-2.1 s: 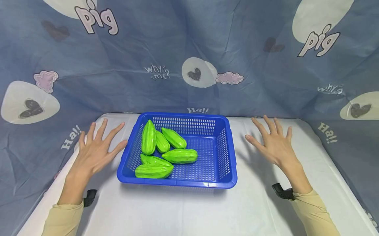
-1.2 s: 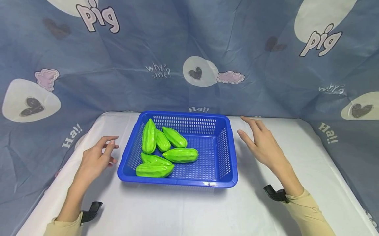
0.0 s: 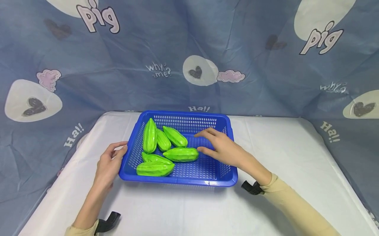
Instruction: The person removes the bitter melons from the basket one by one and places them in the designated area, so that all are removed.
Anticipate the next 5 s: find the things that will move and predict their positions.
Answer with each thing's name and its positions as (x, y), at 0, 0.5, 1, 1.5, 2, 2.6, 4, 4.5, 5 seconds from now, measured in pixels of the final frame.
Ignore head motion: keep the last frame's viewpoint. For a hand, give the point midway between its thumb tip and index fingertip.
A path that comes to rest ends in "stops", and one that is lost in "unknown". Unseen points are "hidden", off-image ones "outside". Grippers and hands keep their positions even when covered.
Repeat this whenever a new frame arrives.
green bitter melon: (182, 154) (182, 154) (181, 154) (181, 154) (181, 157) (184, 158) (216, 131) (237, 122) (246, 123)
left hand: (122, 145) (124, 140) (125, 137) (126, 135) (126, 135) (126, 135) (128, 132) stops
right hand: (192, 143) (183, 151) (180, 153) (180, 154) (181, 155) (184, 156) (218, 132) (237, 125) (245, 126)

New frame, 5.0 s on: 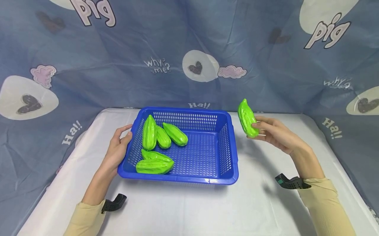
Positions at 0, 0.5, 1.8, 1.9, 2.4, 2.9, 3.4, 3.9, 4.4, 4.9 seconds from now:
right hand: (246, 124) (245, 126) (243, 127) (243, 127) (244, 126) (245, 126) (246, 126) (250, 120) (242, 107) (216, 103)

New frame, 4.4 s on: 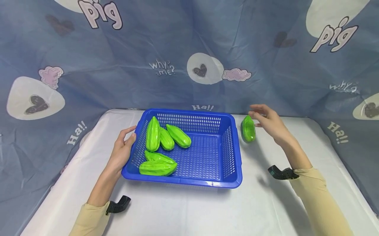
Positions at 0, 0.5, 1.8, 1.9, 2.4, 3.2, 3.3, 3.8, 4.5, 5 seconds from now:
green bitter melon: (179, 136) (179, 136) (179, 136) (179, 136) (179, 136) (178, 136) (178, 136) (179, 135) (181, 133) (187, 125)
right hand: (246, 110) (220, 105) (180, 120) (180, 120) (176, 130) (176, 134) (176, 134) (176, 134) (178, 132) (185, 125)

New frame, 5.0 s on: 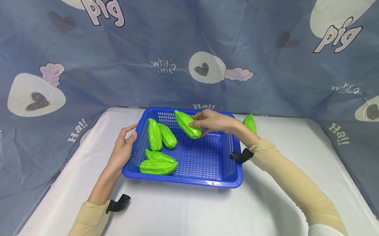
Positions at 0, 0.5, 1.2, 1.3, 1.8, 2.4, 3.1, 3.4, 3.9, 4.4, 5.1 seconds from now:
green bitter melon: (188, 125) (200, 122) (222, 115) (225, 115) (241, 114) (256, 117) (265, 122) (264, 126) (264, 128) stops
right hand: (186, 124) (199, 120) (222, 114) (225, 114) (242, 115) (258, 117) (265, 122) (265, 125) stops

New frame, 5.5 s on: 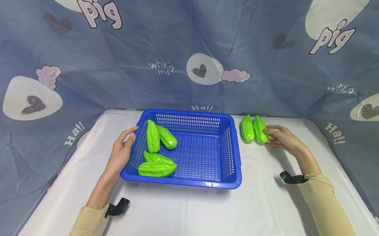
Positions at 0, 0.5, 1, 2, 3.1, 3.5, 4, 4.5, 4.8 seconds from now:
right hand: (261, 127) (263, 124) (256, 114) (215, 112) (173, 122) (167, 126) (163, 133) stops

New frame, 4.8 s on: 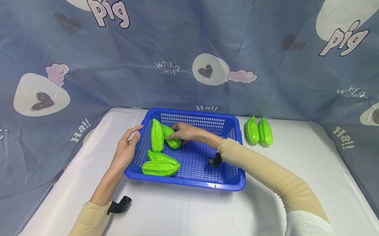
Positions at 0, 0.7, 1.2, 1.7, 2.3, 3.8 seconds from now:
green bitter melon: (171, 137) (171, 137) (173, 136) (176, 135) (183, 128) (241, 116)
right hand: (166, 133) (166, 134) (168, 133) (171, 131) (178, 124) (242, 113)

